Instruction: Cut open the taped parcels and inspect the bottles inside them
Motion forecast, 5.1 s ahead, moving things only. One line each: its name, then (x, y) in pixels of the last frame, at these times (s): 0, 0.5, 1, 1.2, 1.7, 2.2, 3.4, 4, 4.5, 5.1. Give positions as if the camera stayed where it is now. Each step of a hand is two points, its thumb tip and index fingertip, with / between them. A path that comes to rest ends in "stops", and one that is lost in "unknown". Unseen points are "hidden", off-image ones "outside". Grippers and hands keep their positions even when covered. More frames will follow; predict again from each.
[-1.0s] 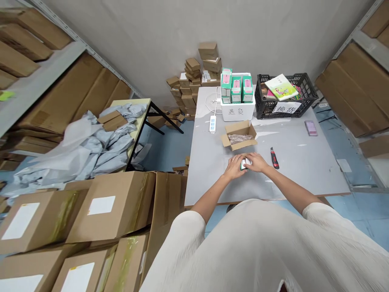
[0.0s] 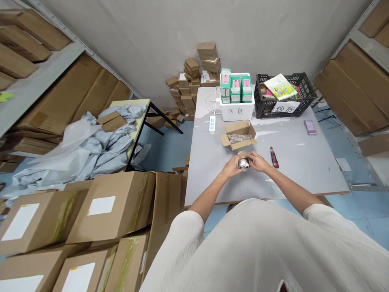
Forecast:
white bottle with silver cap: (243, 163) (242, 163) (244, 162) (244, 161) (245, 159) (258, 141) (250, 139) (253, 141) stops
left hand: (245, 170)/(242, 160) (242, 169)/(240, 157) (245, 169)/(243, 155) (245, 170)/(244, 157) (244, 168)/(242, 158) (243, 168)/(241, 157) (251, 145)/(252, 144) (255, 148)/(251, 145) (255, 149)/(256, 145) (251, 145)/(253, 142)
right hand: (251, 160)/(245, 158) (247, 161)/(244, 159) (245, 164)/(247, 163) (245, 167)/(245, 161) (245, 162)/(246, 156) (261, 138)/(266, 133) (257, 130)/(254, 133) (252, 137)/(253, 138) (259, 134)/(254, 138) (261, 132)/(253, 137)

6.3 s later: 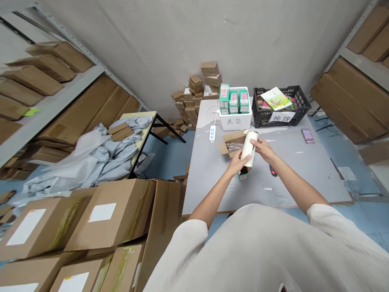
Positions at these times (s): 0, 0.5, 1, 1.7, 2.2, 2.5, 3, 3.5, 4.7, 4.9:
white bottle with silver cap: (249, 148) (251, 149) (252, 150) (244, 151) (246, 151) (247, 154) (246, 161) (245, 166) (242, 169) (242, 169)
left hand: (251, 154)/(248, 150) (243, 146)/(253, 152) (243, 145)/(254, 156) (244, 159)/(243, 145) (245, 160)/(241, 147) (243, 167)/(235, 159) (237, 168)/(234, 163) (239, 169)/(235, 165) unknown

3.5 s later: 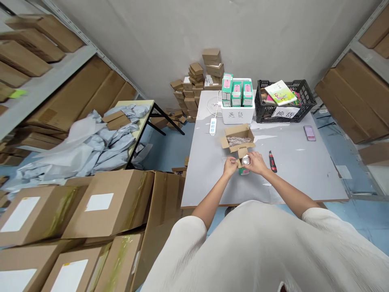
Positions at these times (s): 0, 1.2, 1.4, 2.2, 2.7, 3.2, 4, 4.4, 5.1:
green and pink product box: (243, 167) (242, 167) (242, 167) (242, 167) (242, 168) (243, 167) (243, 168) (245, 170) (243, 145)
right hand: (244, 166)/(245, 156) (251, 159)/(249, 155) (248, 162)/(247, 157) (248, 163)/(245, 160) (246, 168)/(245, 162) (246, 169)/(245, 163) (244, 174)/(244, 166) (247, 171)/(247, 164) (248, 145)/(252, 145)

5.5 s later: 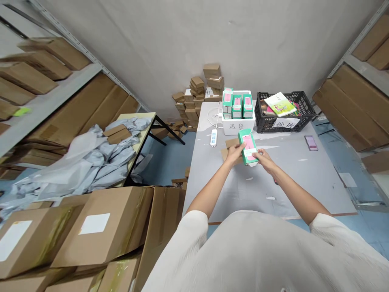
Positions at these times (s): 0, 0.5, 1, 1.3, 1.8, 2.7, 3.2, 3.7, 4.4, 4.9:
green and pink product box: (248, 147) (241, 118) (235, 97) stops
small open cardboard box with bubble wrap: (232, 149) (240, 149) (239, 150) (239, 150) (239, 151) (239, 151) (240, 152) (232, 159) (180, 162) (176, 182)
left hand: (247, 142)/(245, 147) (234, 139)/(235, 139) (230, 144)/(230, 141) (231, 146)/(231, 143) (230, 148)/(231, 146) (226, 158)/(223, 153) (236, 161)/(235, 157) (230, 173)/(228, 170) (179, 180)/(172, 175) (182, 184)/(178, 177)

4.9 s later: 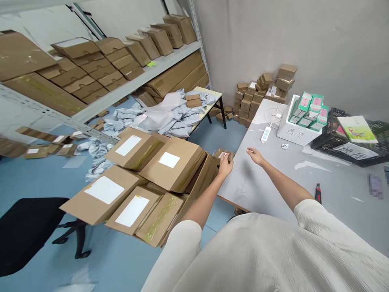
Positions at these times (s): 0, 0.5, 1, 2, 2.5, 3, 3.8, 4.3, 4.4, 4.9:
small open cardboard box with bubble wrap: (224, 157) (222, 165) stops
wide taped cardboard parcel with white label: (173, 163) (173, 163) (173, 163) (174, 162) (173, 161) (171, 161) (222, 161) (259, 165) (264, 165) (271, 168)
left hand: (232, 161)/(230, 154) (235, 180)/(232, 172) (219, 201)/(215, 193) (185, 188)/(179, 183) (184, 185)/(173, 182) (185, 187)/(170, 183) (221, 192)/(210, 179) (249, 192)/(241, 177) (252, 191)/(246, 177) (255, 188)/(249, 176)
right hand: (247, 150)/(246, 149) (245, 168)/(243, 167) (226, 186)/(224, 185) (200, 158)/(200, 152) (196, 150)/(197, 144) unknown

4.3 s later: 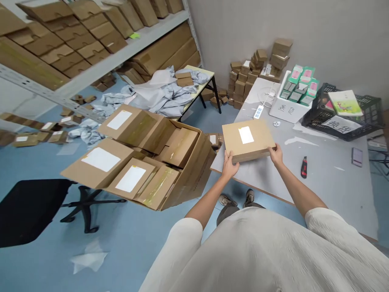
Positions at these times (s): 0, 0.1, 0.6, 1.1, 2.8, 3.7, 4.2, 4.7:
wide taped cardboard parcel with white label: (248, 139) (253, 139) (260, 141) (259, 146) stops
narrower taped cardboard parcel with large white label: (101, 162) (101, 162) (101, 162) (101, 162) (72, 165) (178, 122) (253, 122) (263, 128)
left hand: (238, 163)/(232, 151) (242, 163)/(236, 150) (244, 159)/(239, 150) (218, 164)/(211, 155) (108, 188)/(69, 193) (183, 151)/(159, 141) (244, 145)/(232, 131) (251, 146)/(241, 133)
right hand: (269, 147)/(272, 144) (273, 149)/(276, 146) (270, 149)/(273, 142) (232, 148)/(230, 143) unknown

